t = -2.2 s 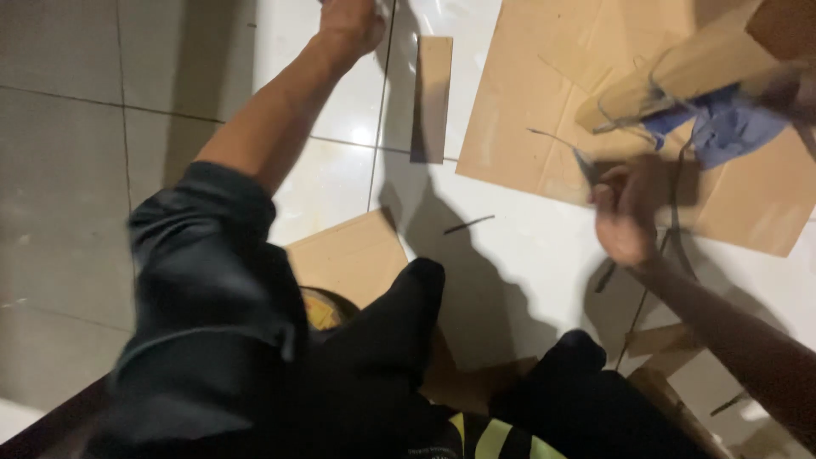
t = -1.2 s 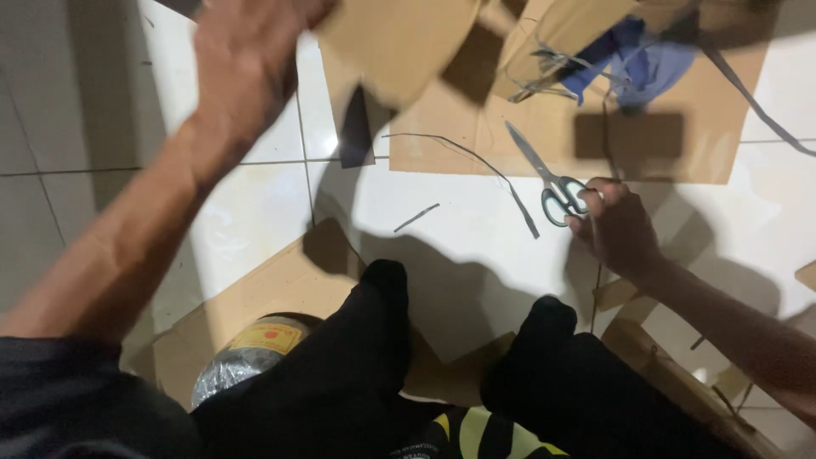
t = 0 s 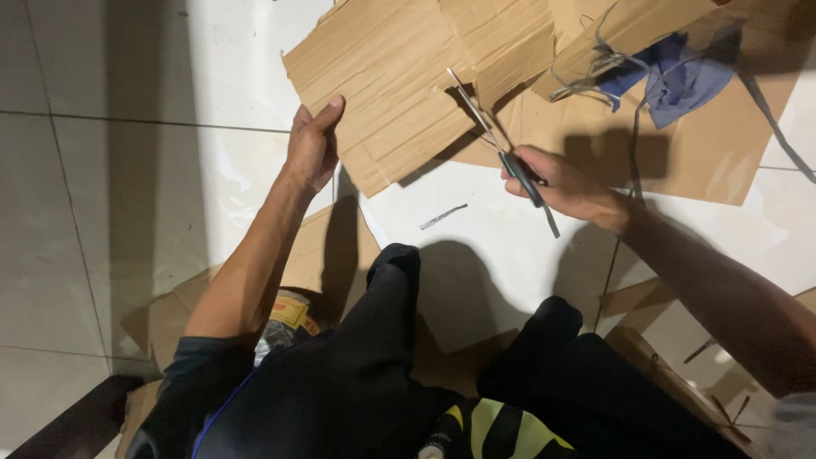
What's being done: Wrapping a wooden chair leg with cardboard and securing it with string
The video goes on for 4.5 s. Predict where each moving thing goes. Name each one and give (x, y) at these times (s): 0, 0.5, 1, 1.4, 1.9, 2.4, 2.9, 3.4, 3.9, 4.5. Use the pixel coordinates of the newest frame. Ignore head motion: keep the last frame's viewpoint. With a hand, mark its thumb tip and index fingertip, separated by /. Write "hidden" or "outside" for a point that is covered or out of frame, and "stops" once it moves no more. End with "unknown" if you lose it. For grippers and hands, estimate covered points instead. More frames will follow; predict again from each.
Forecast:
scissors: (500, 145) (463, 160) (470, 173) (483, 165) (470, 154) (462, 140) (446, 145) (431, 163) (450, 182) (450, 182)
large notched cardboard piece: (376, 96) (375, 117) (372, 116) (373, 114) (365, 116) (367, 120) (363, 131) (290, 116) (266, 103) (266, 103)
small creased cardboard piece: hidden hidden hidden hidden hidden hidden hidden (452, 93) (475, 79) (615, 85)
left hand: (336, 101)/(332, 90) (343, 130)/(341, 117) (337, 130)/(333, 117) (337, 126)/(332, 112) (334, 132)/(333, 120) (339, 140)/(340, 125) (338, 151)/(340, 135) (268, 146)/(267, 156) (438, 108)/(406, 27) (566, 109)/(519, 131)
right hand: (497, 183)/(508, 178) (464, 208)/(477, 192) (474, 213)/(486, 203) (479, 209)/(489, 198) (472, 186)/(483, 188) (459, 172)/(472, 186) (443, 172)/(460, 188) (450, 187)/(465, 178) (474, 99)/(489, 85) (705, 131)/(742, 77)

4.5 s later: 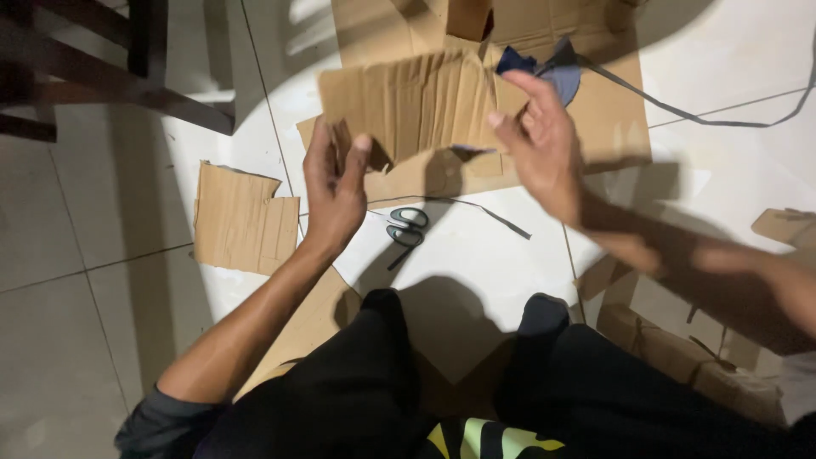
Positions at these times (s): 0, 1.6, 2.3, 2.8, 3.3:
small creased cardboard piece: (408, 108) (458, 27) (456, 45) (452, 24) (450, 11)
left hand: (365, 132)/(354, 156) outside (486, 5)/outside (492, 8)/outside (465, 39)/outside

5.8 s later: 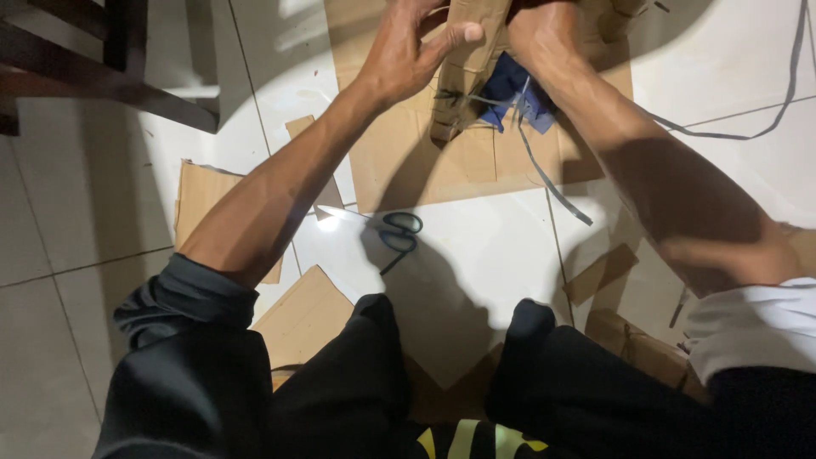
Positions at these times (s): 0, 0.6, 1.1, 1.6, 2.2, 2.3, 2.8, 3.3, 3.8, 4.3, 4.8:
small creased cardboard piece: (477, 36) (476, 31) (476, 23) (475, 14) stops
long grey string: (727, 135) (770, 143) (761, 165) (807, 168) outside outside outside (784, 191) (787, 196) (809, 157) (770, 115)
left hand: (483, 26)/(487, 4) (435, 21)/(410, 1) (447, 63)/(457, 52) (438, 71)/(448, 72) (466, 105)/(462, 105) (469, 107)/(462, 108) (480, 80)/(471, 79) (464, 53)/(455, 51) (484, 46)/(485, 46) (433, 35)/(443, 48) outside/(421, 28)
right hand: outside/(516, 11) (465, 34)/(510, 64) unknown

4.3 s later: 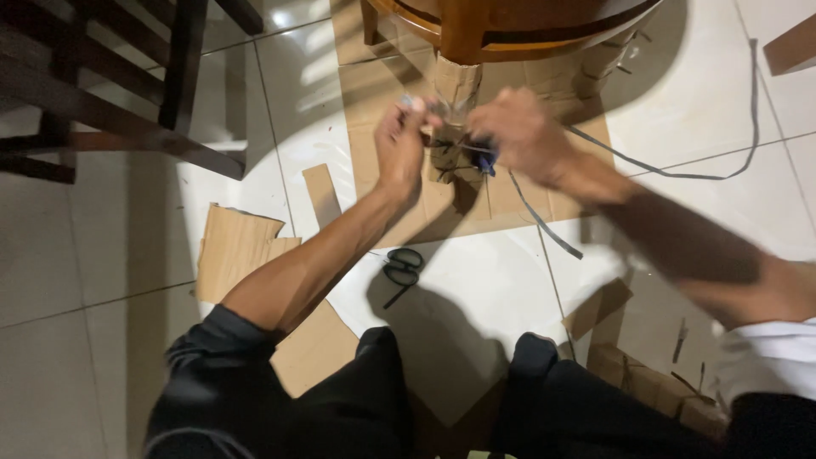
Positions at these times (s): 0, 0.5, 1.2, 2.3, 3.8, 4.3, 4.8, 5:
long grey string: (676, 176) (655, 168) (640, 170) (650, 176) (662, 157) (664, 160) (674, 162) (683, 159)
left hand: (423, 103)/(431, 113) (415, 78)/(413, 99) (418, 80)/(412, 101) (438, 148)/(446, 149) (412, 81)/(406, 87) (413, 94)/(411, 95) (411, 102)/(408, 106) (425, 133)/(427, 136)
right hand: (488, 126)/(473, 137) (488, 110)/(490, 125) (475, 117)/(475, 107) (447, 117)/(450, 110) (470, 109)/(457, 109) (467, 114)/(450, 110) (451, 113)/(443, 113) (444, 111)/(442, 108)

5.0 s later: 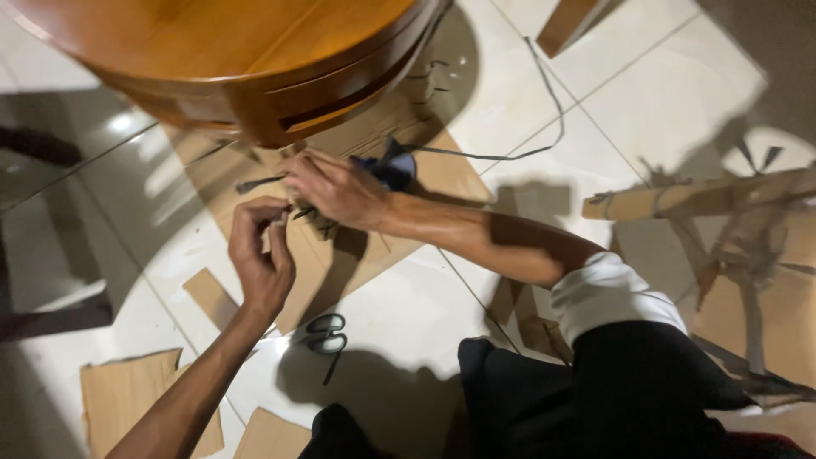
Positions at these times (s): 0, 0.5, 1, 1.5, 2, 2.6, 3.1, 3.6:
long grey string: (504, 157) (498, 164) (484, 183) (478, 184) (469, 185) (474, 182) (479, 179) (483, 180)
left hand: (278, 211)/(281, 213) (278, 196)/(271, 199) (289, 180)/(284, 173) (287, 177)/(278, 175) (288, 167)/(290, 186) (286, 173)/(295, 185) (292, 175)/(293, 183) (265, 179)/(264, 184)
right hand: (288, 184)/(286, 182) (295, 189)/(283, 189) (298, 188)/(288, 186) (310, 173)/(300, 174) (298, 175)/(308, 172) (290, 175)/(303, 174) (293, 178)/(294, 172) (315, 170)/(322, 167)

